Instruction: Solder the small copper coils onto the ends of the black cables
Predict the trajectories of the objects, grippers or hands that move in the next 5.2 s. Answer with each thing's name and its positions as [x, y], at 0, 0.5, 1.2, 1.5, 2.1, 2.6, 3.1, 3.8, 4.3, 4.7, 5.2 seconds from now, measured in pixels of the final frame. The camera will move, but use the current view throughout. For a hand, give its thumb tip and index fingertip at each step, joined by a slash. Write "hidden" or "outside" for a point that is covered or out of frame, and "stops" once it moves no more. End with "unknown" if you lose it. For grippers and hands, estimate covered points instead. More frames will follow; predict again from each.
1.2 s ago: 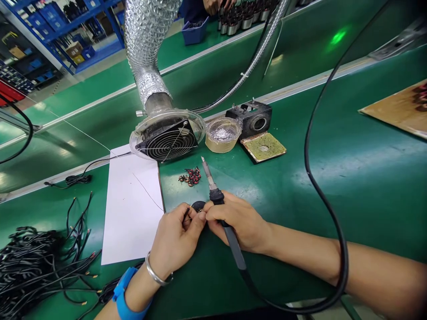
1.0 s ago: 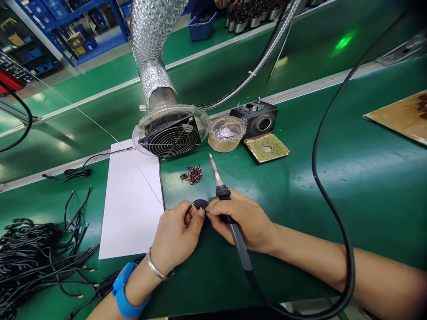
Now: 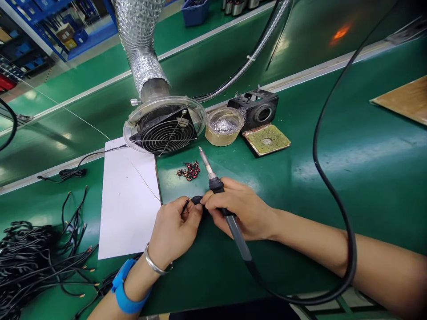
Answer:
soldering iron: [225, 209] [217, 212] [218, 206] [221, 200] [216, 203] [220, 199] [207, 219] [223, 206] [218, 211] [212, 212] [217, 207]
left hand: [199, 204]/[191, 220] [195, 207]/[192, 221] [205, 207]/[191, 221] [200, 213]/[192, 221] [200, 210]/[192, 221] [195, 206]/[194, 220] [193, 212]/[190, 223] [187, 206]/[186, 207] [191, 213]/[192, 213] [184, 213]/[191, 219] [181, 208]/[182, 204]
right hand: [215, 207]/[207, 210] [209, 210]/[198, 210] [208, 208]/[198, 200] [212, 202]/[201, 193] [208, 207]/[194, 196] [207, 205]/[200, 191] [206, 209]/[189, 210] [213, 205]/[205, 204] [208, 210]/[198, 208] [206, 209]/[194, 209] [209, 206]/[197, 204]

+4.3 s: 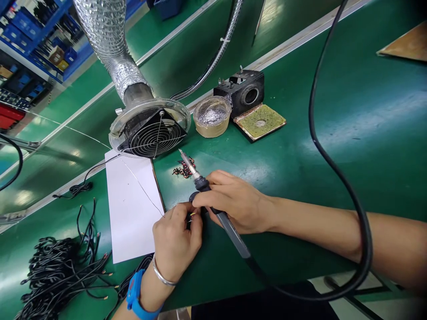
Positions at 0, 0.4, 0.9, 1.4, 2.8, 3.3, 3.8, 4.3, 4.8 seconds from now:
soldering iron: [215, 206] [210, 208] [214, 203] [201, 212] hidden hidden [207, 217] [206, 218] [209, 209]
bundled black cable: [125, 284] [123, 287] [121, 287] [119, 289] [117, 315] [114, 319] outside [112, 303] [107, 308]
thin solder wire: [141, 187] [140, 185] [134, 188] [139, 184] hidden hidden hidden [125, 200] [124, 195]
left hand: [193, 211]/[194, 211] [186, 212]/[194, 217] [182, 208]/[182, 203] [176, 211]/[184, 215] [186, 222]/[192, 215] unknown
right hand: [206, 207]/[196, 206] [204, 206]/[193, 208] [205, 203]/[194, 203] [197, 203]/[180, 206] unknown

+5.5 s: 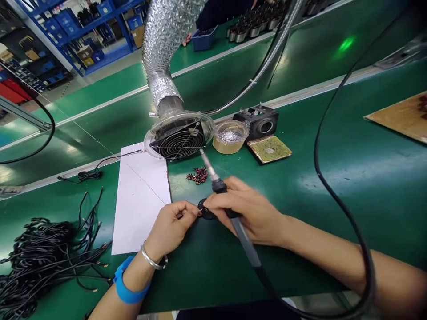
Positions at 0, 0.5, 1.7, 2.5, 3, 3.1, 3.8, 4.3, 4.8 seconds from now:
soldering iron: [231, 212] [285, 217] [283, 222] [220, 211] [220, 212] [220, 212] [304, 240] [302, 233] [298, 237]
bundled black cable: [113, 281] [117, 281] [121, 278] [122, 276] [123, 273] [123, 273] [134, 269] stops
thin solder wire: [143, 180] [142, 186] [147, 190] [147, 190] [148, 190] [147, 190] [149, 195] stops
right hand: [216, 210]/[208, 213] [246, 209]/[239, 205] [246, 214]/[237, 209] [210, 210]/[202, 213] [212, 213]/[200, 207] [209, 214]/[200, 209] [258, 223]/[247, 205] [256, 220]/[247, 216] [254, 225]/[245, 221]

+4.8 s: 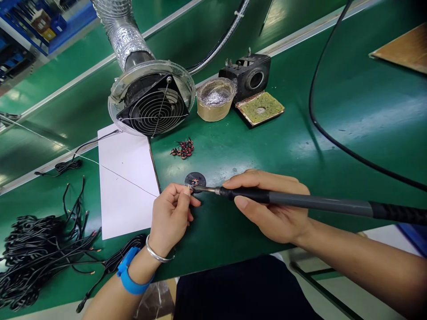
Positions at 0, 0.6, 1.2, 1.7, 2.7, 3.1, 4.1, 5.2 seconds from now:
soldering iron: [282, 198] [285, 202] [288, 202] [292, 201] [216, 190] [215, 193] [285, 193] [290, 199]
bundled black cable: [120, 255] [120, 254] [121, 254] [121, 253] [117, 256] [118, 255] [124, 252] [129, 249]
thin solder wire: [130, 182] [131, 181] [132, 181] [132, 180] [131, 173] [130, 172] [128, 173] [133, 172]
left hand: [189, 187]/[192, 198] [189, 186]/[192, 196] [190, 186]/[192, 196] [190, 185]/[192, 194] [190, 189]/[193, 200] [193, 191]/[194, 200] [195, 180]/[194, 192] [196, 180]/[197, 193]
right hand: [237, 193]/[228, 190] [240, 196]/[229, 192] [243, 196]/[229, 192] [249, 195]/[234, 187] [201, 188]/[190, 184] [202, 189]/[191, 187] [235, 179]/[222, 162] [247, 192]/[235, 188]

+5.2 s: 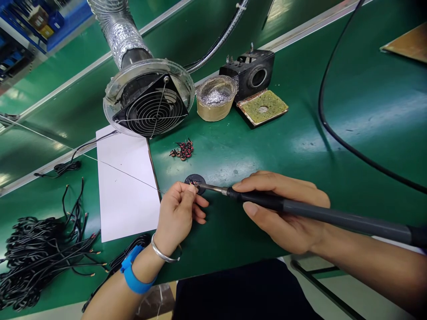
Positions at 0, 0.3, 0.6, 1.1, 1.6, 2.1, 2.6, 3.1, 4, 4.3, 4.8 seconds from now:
soldering iron: [294, 207] [297, 208] [306, 194] [285, 121] [212, 184] [228, 179] [229, 192] [228, 200] [229, 199] [230, 193] [231, 190]
bundled black cable: [127, 254] [127, 254] [125, 254] [125, 255] [125, 252] [118, 258] [116, 264] [118, 264] [114, 266] stops
small copper coil: [195, 184] [195, 183] [194, 184] [193, 184] [192, 185] [211, 199] hidden hidden [215, 216] [216, 212] [216, 209]
thin solder wire: [130, 176] [131, 175] [126, 174] [120, 173] [123, 175] [117, 142] stops
left hand: [196, 183]/[196, 195] [197, 184]/[196, 195] [195, 183]/[196, 196] [195, 184]/[195, 197] [193, 188]/[194, 203] [195, 205]/[200, 204] [198, 215]/[205, 209] [202, 220]/[210, 216] [197, 220]/[203, 214] [194, 220]/[200, 215] [195, 223]/[203, 216]
right hand: [248, 198]/[235, 194] [249, 197]/[238, 193] [256, 184]/[246, 177] [258, 121]/[253, 97] [204, 188]/[193, 183] [216, 203]/[205, 180] [216, 205]/[201, 195] [221, 212]/[199, 199] [226, 219]/[197, 201] [228, 216]/[197, 197] [226, 213]/[199, 191]

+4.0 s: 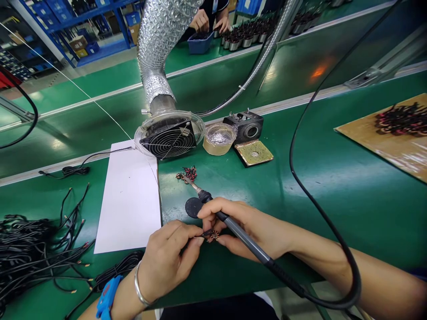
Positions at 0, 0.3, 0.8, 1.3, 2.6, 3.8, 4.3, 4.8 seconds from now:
soldering iron: [228, 222] [229, 217] [230, 214] [228, 221] [235, 219] [232, 220] [125, 172] [137, 162]
bundled black cable: [119, 269] [118, 269] [119, 268] [119, 268] [118, 269] [117, 281] [53, 185] [71, 179]
small copper coil: [214, 236] [215, 232] [215, 230] [217, 236] hidden [210, 216] hidden hidden
left hand: [197, 238]/[204, 232] [194, 238]/[202, 233] [195, 241]/[203, 235] [196, 242]/[204, 234] [196, 239]/[204, 232] [114, 296]/[114, 286] [41, 191]/[38, 185] [79, 208]/[70, 214]
right hand: [223, 241]/[202, 219] [225, 238]/[202, 215] [224, 235]/[204, 210] [222, 242]/[201, 219] [214, 234]/[204, 212] [213, 224]/[207, 219] [126, 169]/[119, 171] [141, 162]/[131, 160]

